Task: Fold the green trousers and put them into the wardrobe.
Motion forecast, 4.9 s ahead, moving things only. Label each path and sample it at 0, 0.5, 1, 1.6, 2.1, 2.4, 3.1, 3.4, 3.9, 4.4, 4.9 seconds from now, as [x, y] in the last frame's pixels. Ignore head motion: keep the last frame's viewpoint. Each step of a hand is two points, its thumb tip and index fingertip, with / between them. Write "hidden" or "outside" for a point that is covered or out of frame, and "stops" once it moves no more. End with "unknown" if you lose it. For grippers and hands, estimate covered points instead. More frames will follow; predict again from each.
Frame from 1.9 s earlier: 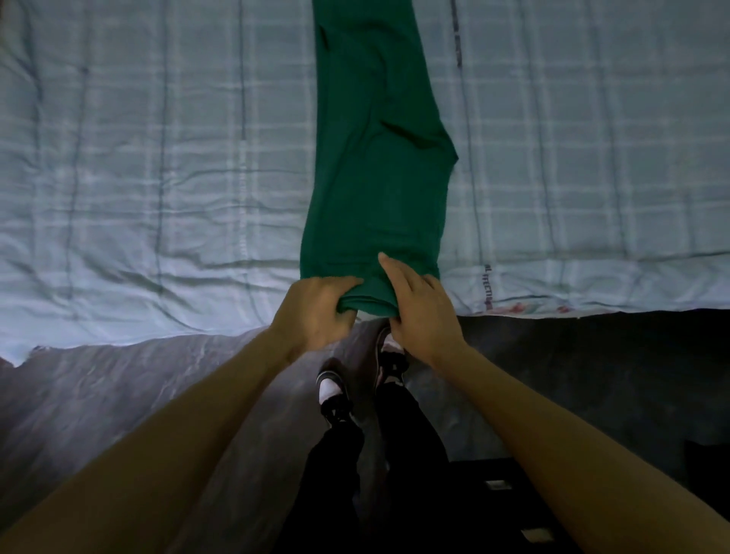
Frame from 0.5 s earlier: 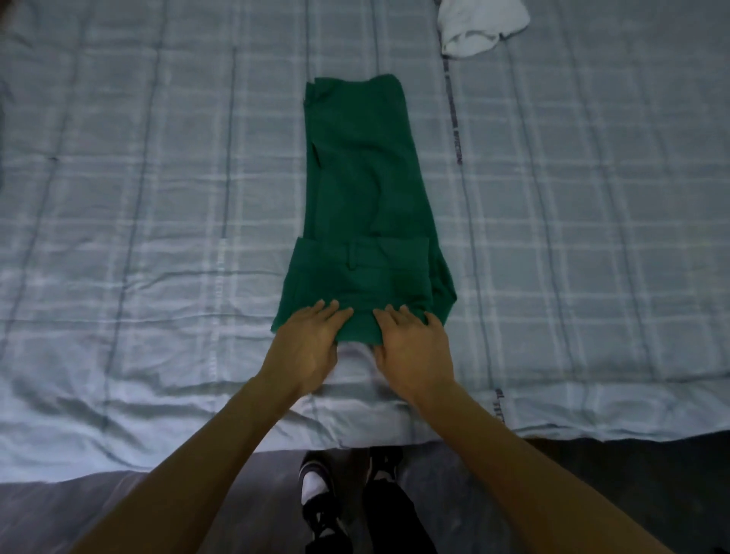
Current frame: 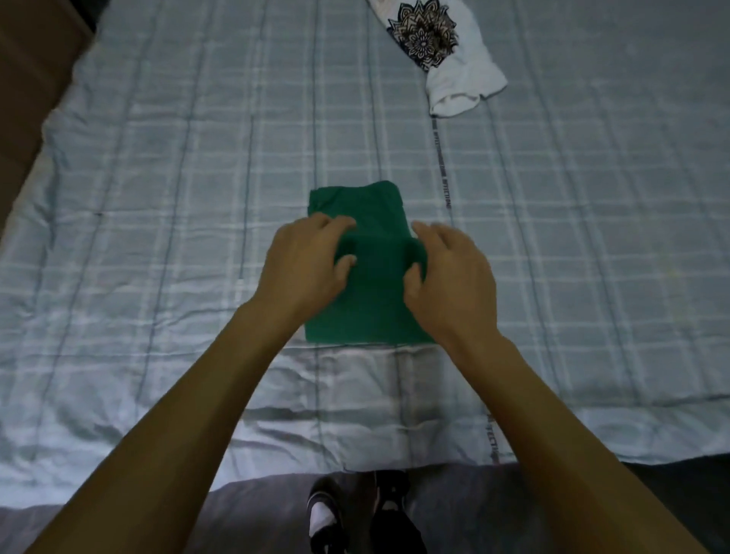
green trousers: [372, 268] [377, 253] [379, 254] [366, 210] [366, 210] [364, 202] outside hidden hidden hidden hidden
left hand: [354, 253]/[351, 225] [349, 327]/[359, 280] [362, 256]/[357, 257] [353, 270]/[347, 225] [364, 262]/[353, 216] [336, 245]/[349, 217] [45, 55]/outside unknown
right hand: [418, 265]/[417, 226] [401, 332]/[392, 285] [413, 251]/[408, 242] [377, 262]/[376, 211] [370, 253]/[364, 199] [379, 222]/[363, 189] [168, 1]/outside unknown

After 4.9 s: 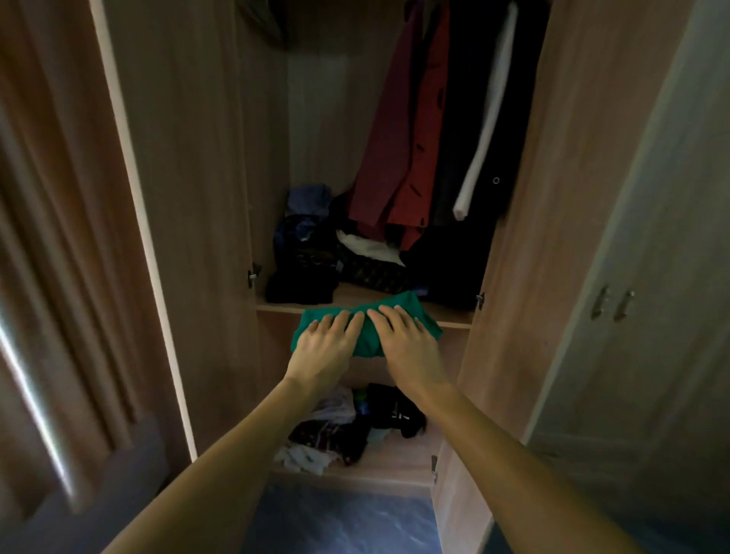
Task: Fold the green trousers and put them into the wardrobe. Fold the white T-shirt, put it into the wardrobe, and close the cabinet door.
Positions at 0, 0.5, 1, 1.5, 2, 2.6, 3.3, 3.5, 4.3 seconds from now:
green trousers: [366, 324] [350, 290] [316, 284] [308, 250] [306, 273] [306, 281] [306, 281] [306, 281] hidden
left hand: [332, 357]/[347, 324] [338, 294]/[339, 284] [298, 299]/[305, 281] [290, 266]/[296, 247] [298, 283]/[296, 272] [303, 271]/[296, 266] [397, 376]/[386, 368] [466, 447]/[452, 435] unknown
right hand: [388, 352]/[377, 318] [371, 300]/[360, 279] [331, 294]/[321, 276] [316, 264]/[314, 244] [312, 280]/[315, 267] [325, 270]/[329, 263] [428, 375]/[429, 376] [500, 458]/[498, 463] unknown

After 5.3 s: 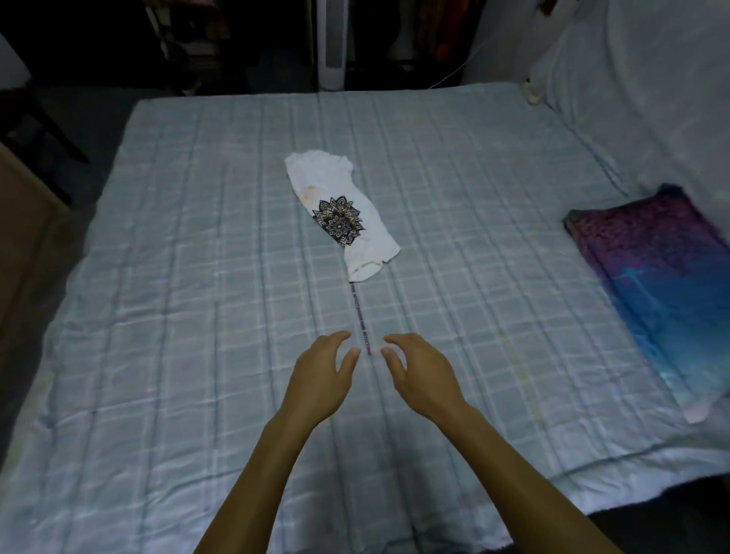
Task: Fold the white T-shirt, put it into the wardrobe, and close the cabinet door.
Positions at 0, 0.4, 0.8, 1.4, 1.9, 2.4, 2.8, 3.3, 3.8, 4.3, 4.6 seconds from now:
white long-sleeved T-shirt with mandala print: [341, 215] [341, 215] [341, 215] [335, 205] [332, 234] [352, 272] [355, 327] [339, 310] [305, 347] [358, 384] [367, 369]
left hand: [357, 347]/[350, 329] [350, 291]/[345, 283] [360, 268]/[350, 259] [343, 246]/[345, 248] [317, 206]/[331, 202] [219, 126]/[229, 106] [254, 153]/[263, 98] outside unknown
right hand: [385, 347]/[384, 336] [373, 294]/[373, 289] [369, 266]/[368, 265] [362, 263]/[366, 245] [344, 233]/[344, 233] [362, 199]/[374, 168] [524, 194]/[495, 176] [619, 94]/[605, 112] unknown

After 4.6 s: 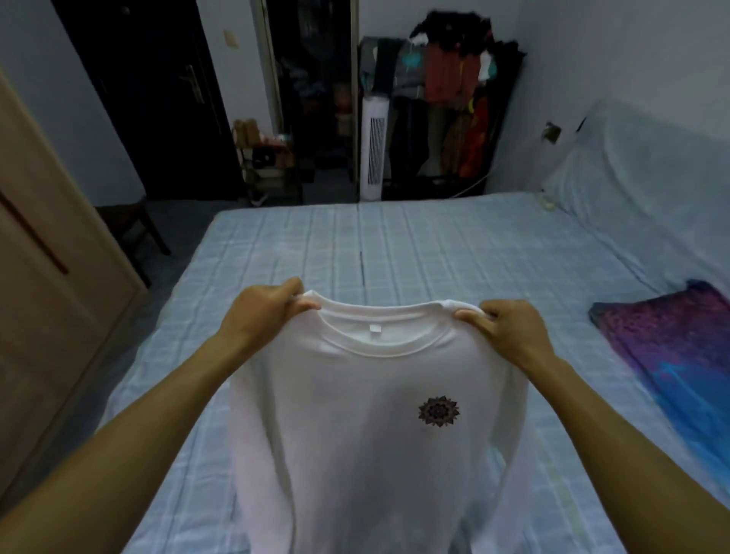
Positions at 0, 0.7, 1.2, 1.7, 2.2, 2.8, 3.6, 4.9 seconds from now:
white long-sleeved T-shirt with mandala print: [376, 440] [381, 415] [382, 428] [379, 418] [380, 401] [386, 417] stops
left hand: [317, 299]/[296, 299] [351, 392]/[332, 385] [297, 366]/[298, 364] [353, 335]/[347, 328] [344, 317]/[341, 317] [343, 389]/[334, 375] [401, 434]/[389, 449] [404, 453]/[400, 438]
right hand: [460, 306]/[499, 328] [398, 394]/[404, 386] [380, 404]/[387, 393] [415, 345]/[418, 341] [427, 328]/[429, 327] [357, 395]/[360, 387] [363, 492]/[363, 486] [446, 493]/[453, 483]

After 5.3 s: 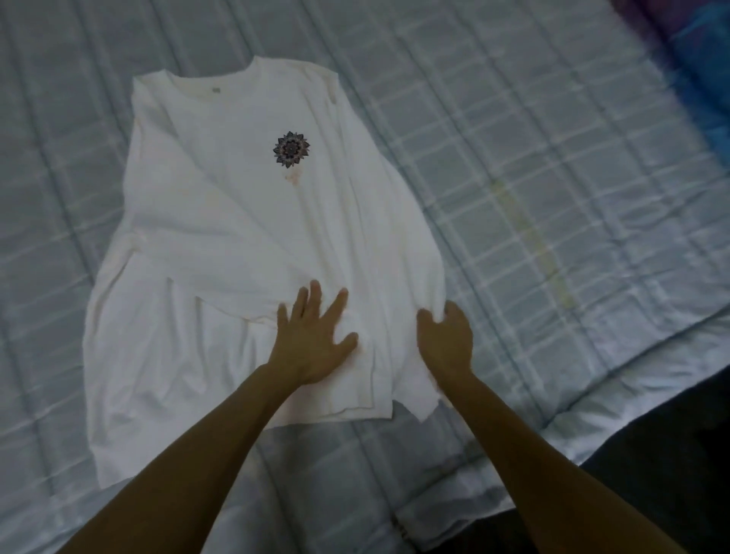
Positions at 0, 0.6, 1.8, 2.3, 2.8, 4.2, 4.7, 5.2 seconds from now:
white long-sleeved T-shirt with mandala print: [262, 257] [221, 270] [215, 263] [193, 278] [200, 274] [231, 262] [271, 369] [258, 433]
left hand: [355, 330]/[338, 283] [186, 345]/[189, 345] [259, 313]/[244, 279] [125, 364]/[85, 366] [220, 329]/[223, 299] [242, 437]/[234, 376] [291, 552]/[293, 496] outside/[281, 502]
right hand: [416, 308]/[430, 303] [200, 372]/[227, 354] [325, 306]/[330, 292] [209, 391]/[226, 364] [244, 399]/[245, 386] [282, 406]/[262, 377] [320, 527]/[310, 481] [309, 546]/[295, 471]

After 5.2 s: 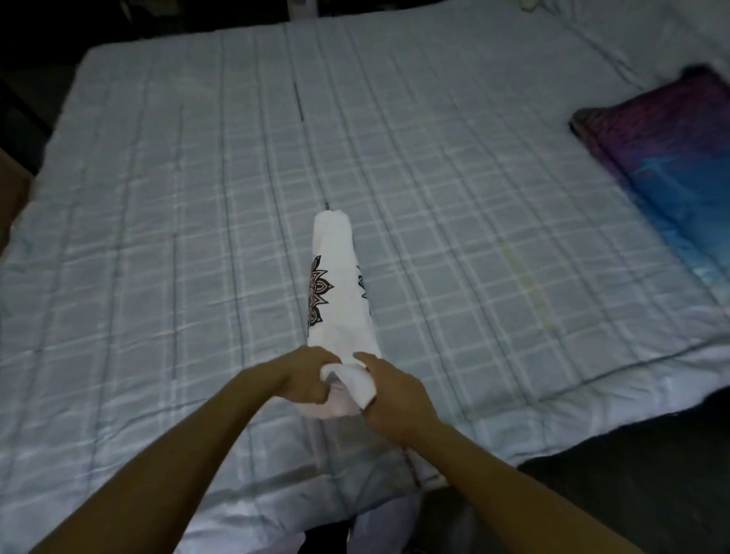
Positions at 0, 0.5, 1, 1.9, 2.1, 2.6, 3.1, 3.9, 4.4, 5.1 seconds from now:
white long-sleeved T-shirt with mandala print: [340, 318] [332, 303] [336, 301] [327, 318] [324, 303] [318, 281] [324, 279] [327, 277] stops
left hand: [327, 394]/[338, 376] [343, 390]/[333, 349] [341, 391]/[336, 342] [331, 337]/[335, 317] [321, 282]/[318, 263] [322, 276]/[306, 254] [316, 264]/[291, 254] [323, 253]/[317, 241] [323, 263]/[316, 248] [335, 310]/[325, 274]
right hand: [355, 394]/[355, 347] [345, 337]/[352, 303] [350, 385]/[351, 339] [337, 330]/[345, 318] [339, 287]/[340, 264] [338, 280]/[344, 272] [337, 269]/[343, 254] [330, 259]/[334, 242] [332, 263]/[336, 247] [338, 311]/[335, 273]

